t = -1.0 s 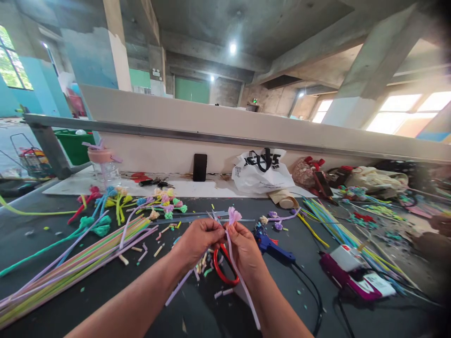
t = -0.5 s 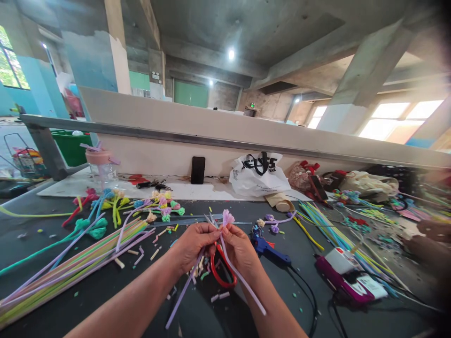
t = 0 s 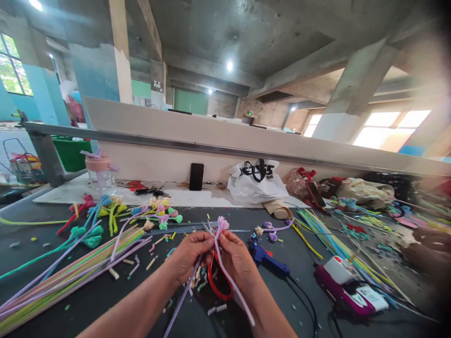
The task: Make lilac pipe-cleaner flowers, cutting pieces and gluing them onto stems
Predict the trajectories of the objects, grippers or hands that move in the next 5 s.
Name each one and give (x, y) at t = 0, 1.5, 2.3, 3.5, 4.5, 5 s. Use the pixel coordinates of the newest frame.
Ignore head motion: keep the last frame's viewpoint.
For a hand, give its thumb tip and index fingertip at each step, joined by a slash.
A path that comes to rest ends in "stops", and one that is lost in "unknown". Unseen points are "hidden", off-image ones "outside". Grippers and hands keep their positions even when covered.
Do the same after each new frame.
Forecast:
pink-lilac pipe-cleaner flower with two stems: (218, 239) (219, 238) (218, 249) (218, 244) (222, 235) (222, 239)
left hand: (217, 240)/(214, 248) (214, 238)/(211, 243) (215, 261)/(217, 258) (212, 247)/(217, 250) (221, 239)/(218, 245) (216, 246)/(215, 250)

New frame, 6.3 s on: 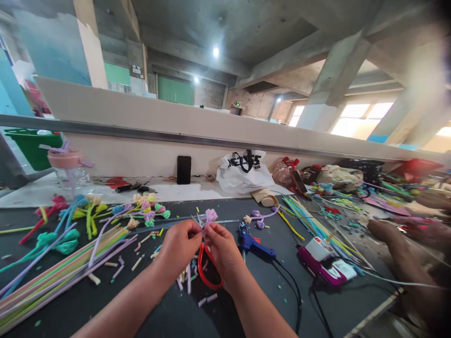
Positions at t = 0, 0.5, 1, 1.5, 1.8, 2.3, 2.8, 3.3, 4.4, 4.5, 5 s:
pink-lilac pipe-cleaner flower with two stems: (209, 223) (212, 228) (213, 235) (212, 233) (210, 235) (208, 235) (209, 233) (209, 226) (208, 231) (208, 231) (199, 233)
left hand: (201, 234)/(201, 239) (199, 236)/(201, 242) (212, 239)/(205, 246) (206, 233)/(207, 240) (208, 236)/(207, 244) (210, 237)/(204, 246) (210, 235)/(205, 243) (208, 232)/(212, 241) (206, 237)/(209, 242) (207, 237)/(210, 241) (201, 236)/(204, 239)
right hand: (208, 229)/(209, 231) (206, 234)/(206, 241) (213, 233)/(215, 233) (211, 226)/(213, 234) (209, 230)/(211, 231) (209, 231)/(210, 236) (212, 230)/(210, 235) (211, 229)/(211, 229) (204, 232)/(206, 231) stops

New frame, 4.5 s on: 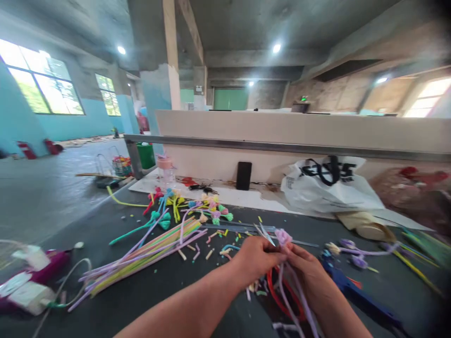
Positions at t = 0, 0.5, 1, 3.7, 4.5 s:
pink-lilac pipe-cleaner flower with two stems: (283, 250) (271, 249) (269, 250) (253, 233) (249, 228)
lilac pipe-cleaner flower with curved stem: (184, 218) (184, 218) (184, 218) (184, 218) (209, 199)
left hand: (283, 257)/(285, 263) (273, 253)/(275, 257) (272, 254)/(267, 257) (256, 236)/(253, 240) (248, 229)/(255, 235)
right hand: (279, 249)/(280, 251) (279, 249)/(276, 248) (267, 256)/(272, 265) (160, 267)/(161, 251) (210, 212)/(214, 208)

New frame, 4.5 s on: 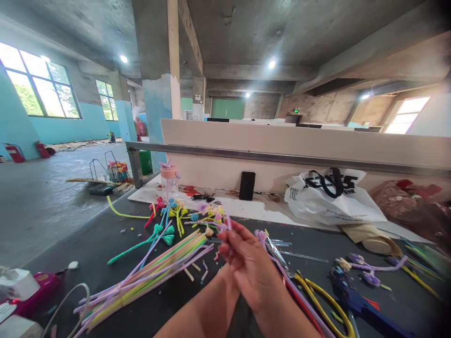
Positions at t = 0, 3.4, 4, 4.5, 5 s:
pink-lilac pipe-cleaner flower with two stems: (264, 246) hidden hidden (266, 261) (280, 272)
lilac pipe-cleaner flower with curved stem: (224, 215) hidden hidden (278, 251) (288, 260)
right hand: (230, 233)/(231, 226) (175, 232)/(172, 233) (145, 224)/(149, 226) (297, 229)/(293, 234) (296, 256)/(295, 263)

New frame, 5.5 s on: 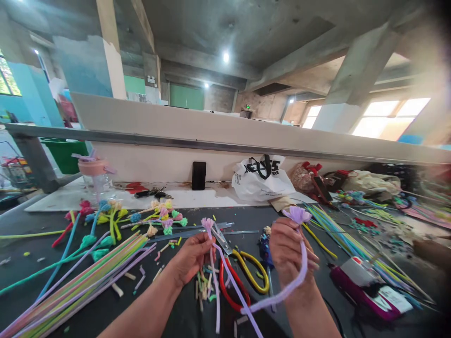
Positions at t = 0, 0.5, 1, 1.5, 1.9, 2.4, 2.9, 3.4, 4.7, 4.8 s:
pink-lilac pipe-cleaner flower with two stems: (210, 240) (215, 240) (216, 242) (220, 243) (223, 241) (223, 240) (224, 240) (224, 245) stops
lilac pipe-cleaner flower with curved stem: (303, 255) (244, 259) (223, 240) (226, 240) (230, 238) (230, 238) (232, 238) (232, 242) (230, 246) (229, 245)
left hand: (214, 242)/(212, 244) (218, 243)/(213, 246) (218, 247)/(214, 248) (222, 244)/(219, 246) (225, 250)/(228, 248) (226, 251)/(229, 246) (226, 246)/(224, 248) stops
right hand: (295, 227)/(297, 226) (244, 243)/(236, 246) (219, 244)/(220, 243) (222, 245)/(223, 238) (226, 243)/(227, 239) (226, 244)/(231, 239) (226, 241)/(227, 239) (225, 243)/(227, 243) (235, 239)/(235, 238) (233, 240)/(234, 240)

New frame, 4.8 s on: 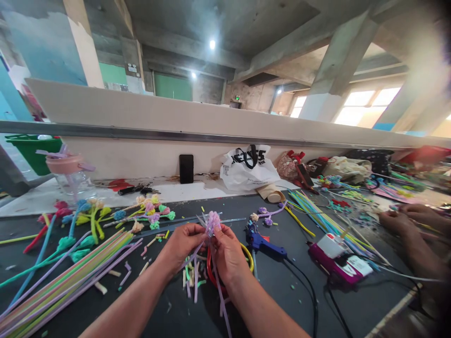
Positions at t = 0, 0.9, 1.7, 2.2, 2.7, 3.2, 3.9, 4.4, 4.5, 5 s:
pink-lilac pipe-cleaner flower with two stems: (210, 233) (211, 233) (208, 227) (211, 229) (206, 228) (208, 230) (213, 225) (219, 229) (221, 229) (223, 226)
lilac pipe-cleaner flower with curved stem: (214, 233) (216, 229) (212, 226) (215, 227) (211, 227) (214, 226) (219, 227) (223, 228) (226, 226) (226, 224)
left hand: (211, 236)/(208, 237) (210, 237)/(211, 238) (203, 230)/(204, 230) (208, 233)/(207, 234) (201, 231)/(201, 233) (200, 234)/(202, 237) (213, 231)/(208, 236) (217, 231)/(205, 237) (218, 231)/(208, 237) (213, 247)/(227, 237)
right hand: (217, 227)/(219, 228) (217, 228)/(218, 231) (203, 235)/(204, 241) (211, 231)/(212, 225) (206, 234)/(214, 225) (205, 245)/(201, 247) (214, 234)/(213, 227) (215, 236)/(217, 230) (216, 234)/(218, 232) (220, 234)/(220, 233)

